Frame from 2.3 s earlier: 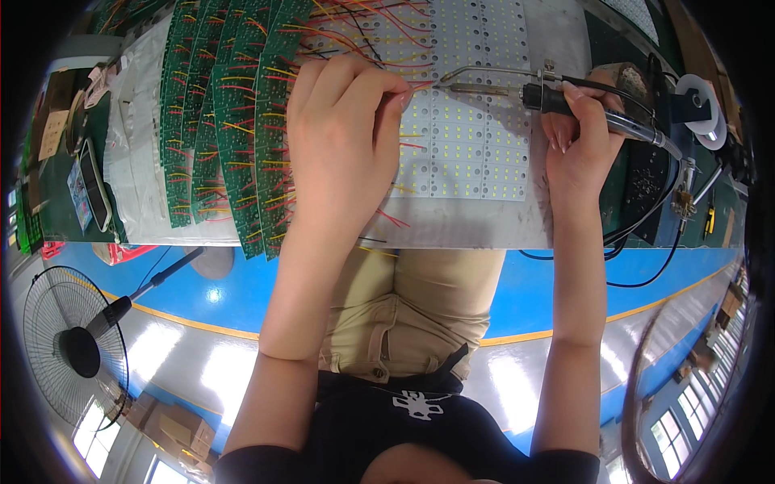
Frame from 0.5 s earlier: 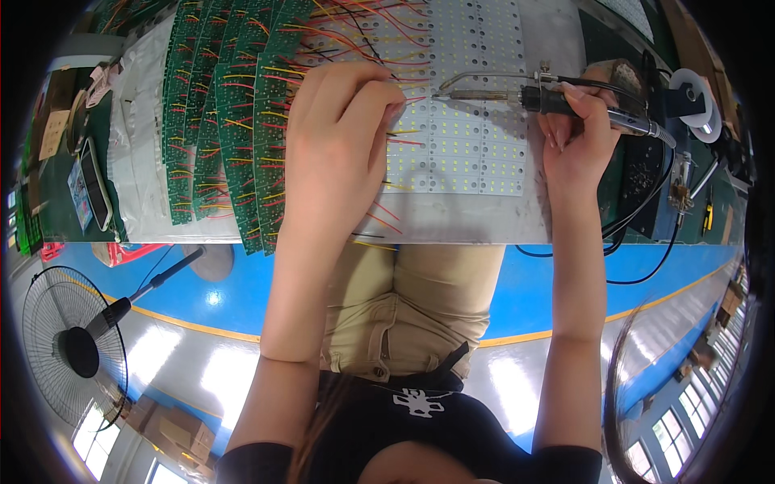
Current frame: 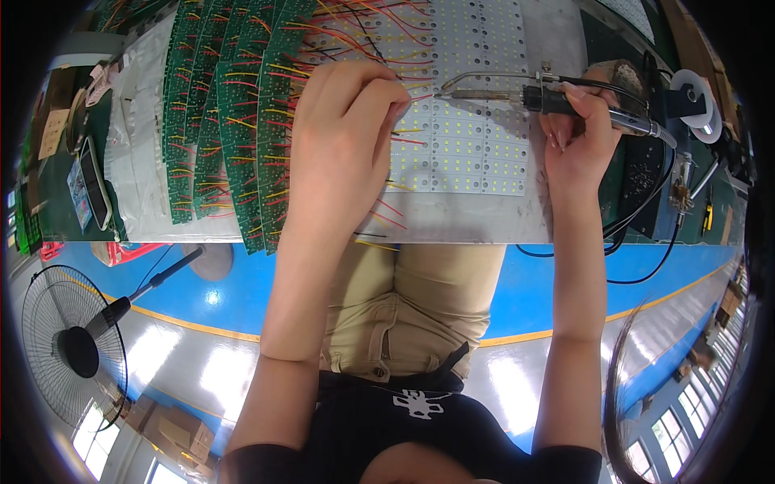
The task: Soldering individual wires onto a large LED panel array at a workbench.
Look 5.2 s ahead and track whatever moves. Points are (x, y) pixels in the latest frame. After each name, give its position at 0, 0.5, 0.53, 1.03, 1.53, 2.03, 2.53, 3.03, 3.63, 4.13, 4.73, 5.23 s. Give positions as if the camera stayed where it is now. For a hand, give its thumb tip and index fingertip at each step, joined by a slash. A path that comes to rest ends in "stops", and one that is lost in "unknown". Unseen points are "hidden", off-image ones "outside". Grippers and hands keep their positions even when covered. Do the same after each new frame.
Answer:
soldering iron with solder feed tube: (550, 100) (549, 100) (549, 100) (547, 100) (560, 96) (588, 77) (589, 79) (588, 81) (575, 86) (553, 96) (547, 102) (546, 103)
green circuit board strip with wires: (275, 106) (275, 106) (275, 106) (275, 106) (275, 106) (275, 106) (279, 82) (276, 91) (276, 81) (284, 91) stops
left hand: (396, 103)/(396, 96) (398, 103)/(396, 99) (397, 103)/(395, 99) (395, 106)/(395, 100) (395, 106)/(393, 98) (320, 148)/(318, 111) (285, 146)/(290, 110) (297, 134)/(307, 115) (354, 147)/(373, 135) (374, 128)/(390, 117) (369, 136)/(394, 117) (371, 137)/(397, 115)
right hand: (576, 89)/(575, 95) (573, 88)/(574, 98) (573, 88)/(575, 97) (569, 88)/(574, 97) (583, 89)/(587, 100) (606, 83)/(606, 80) (608, 83)/(611, 83) (610, 85)/(610, 84) (601, 88)/(596, 89) (582, 87)/(575, 90) (574, 91)/(571, 94) (572, 91)/(571, 95)

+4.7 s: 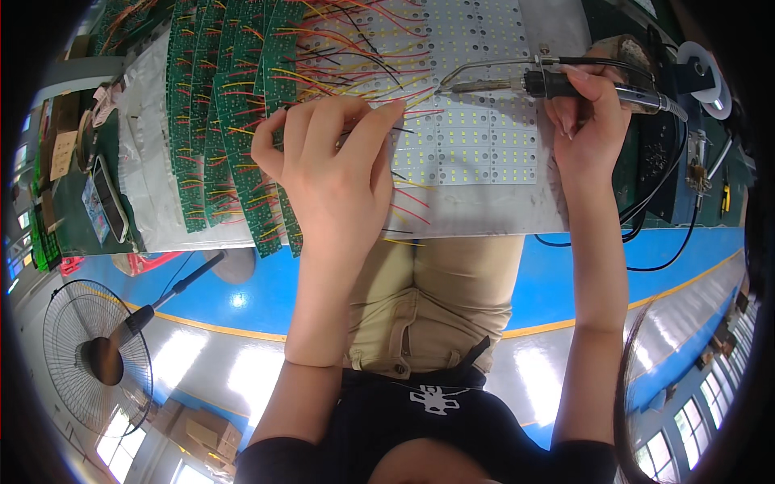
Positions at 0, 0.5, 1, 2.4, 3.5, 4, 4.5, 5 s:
soldering iron with solder feed tube: (552, 85) (552, 86) (552, 86) (580, 97) (564, 105) (563, 105) (565, 105) (578, 102)
left hand: (374, 133)/(395, 112) (376, 134)/(399, 110) (376, 134)/(397, 112) (379, 139)/(392, 118) (385, 134)/(388, 127) unknown
right hand: (579, 72)/(576, 75) (576, 71)/(576, 76) (575, 76)/(576, 81) (605, 90)/(602, 96) (587, 96)/(588, 102) (588, 96)/(589, 100) (591, 98)/(591, 98) (605, 101)/(597, 99)

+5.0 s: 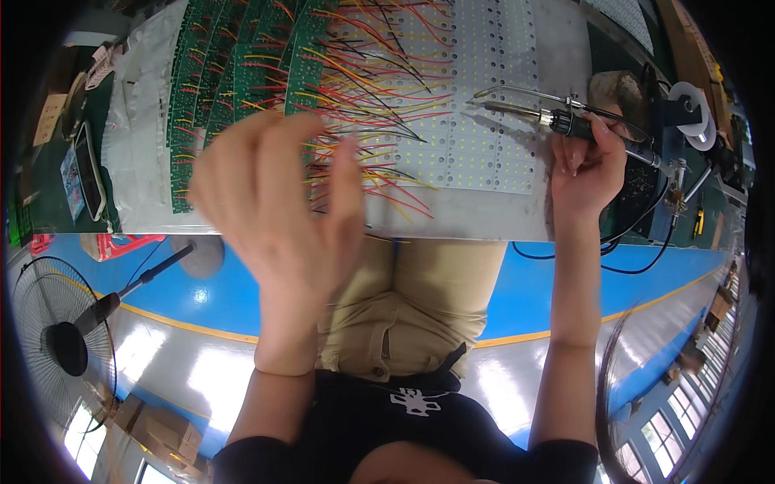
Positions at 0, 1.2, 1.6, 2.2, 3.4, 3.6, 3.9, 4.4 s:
green circuit board strip with wires: (304, 87) (318, 57) (320, 47) (314, 76) stops
left hand: (345, 143)/(324, 122) (305, 123)/(314, 98) (324, 123)/(341, 104) (399, 145)/(409, 131) (388, 144)/(416, 123) (386, 144)/(417, 113) (384, 134)/(408, 115) (353, 137)/(381, 126)

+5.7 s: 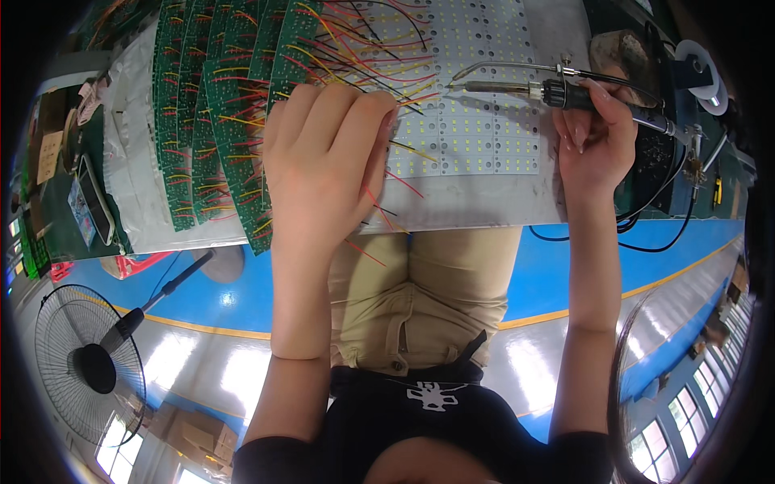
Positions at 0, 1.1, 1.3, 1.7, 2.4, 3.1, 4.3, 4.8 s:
left hand: (373, 117)/(383, 106) (390, 113)/(389, 107) (391, 111)/(387, 111) (391, 112)/(388, 110) (391, 112)/(385, 114) (391, 124)/(388, 105) (382, 121)/(392, 106) (385, 129)/(395, 116)
right hand: (601, 94)/(586, 85) (593, 93)/(582, 88) (591, 93)/(582, 90) (582, 92)/(582, 98) (598, 96)/(588, 93) (601, 92)/(590, 94) (602, 97)/(592, 91) (600, 99)/(590, 94)

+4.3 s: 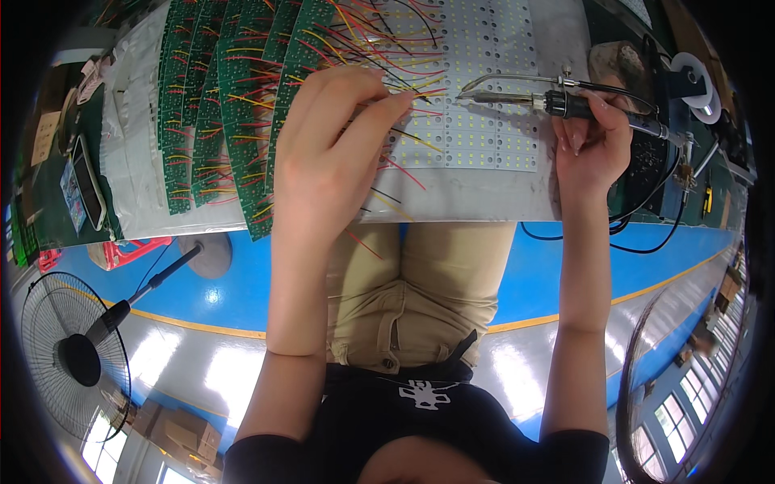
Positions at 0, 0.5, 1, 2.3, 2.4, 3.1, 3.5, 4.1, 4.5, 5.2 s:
left hand: (390, 113)/(402, 98) (392, 122)/(404, 108) (381, 128)/(401, 113) (391, 120)/(404, 111) (393, 120)/(405, 111) (391, 119)/(404, 110) (366, 124)/(367, 100) (290, 151)/(286, 126) (320, 142)/(322, 127) (416, 141)/(423, 133)
right hand: (599, 102)/(590, 97) (598, 105)/(589, 100) (596, 108)/(581, 100) (586, 102)/(579, 104) (584, 103)/(581, 105) (597, 106)/(585, 104) (598, 101)/(590, 103) stops

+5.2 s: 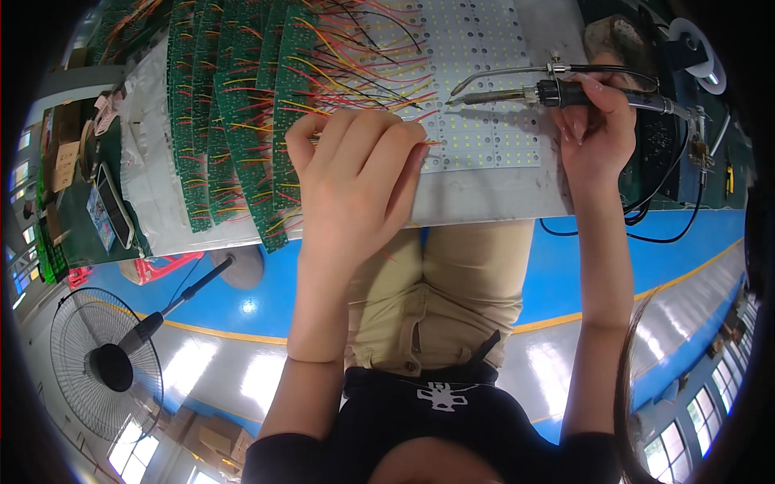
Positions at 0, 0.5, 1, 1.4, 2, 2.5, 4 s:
soldering iron with solder feed tube: (563, 93) (563, 93) (556, 100) (554, 101) (555, 101) (571, 97) (574, 116)
left hand: (413, 147)/(417, 139) (403, 146)/(414, 141) (399, 140)/(421, 127) (407, 149)/(417, 125) (404, 142)/(422, 124) (404, 143)/(423, 123) (395, 154)/(410, 136)
right hand: (591, 81)/(582, 83) (594, 83)/(582, 81) (586, 88)/(581, 93) (581, 89)/(576, 91) (576, 88)/(572, 89) (607, 91)/(589, 83) (603, 107)/(590, 101)

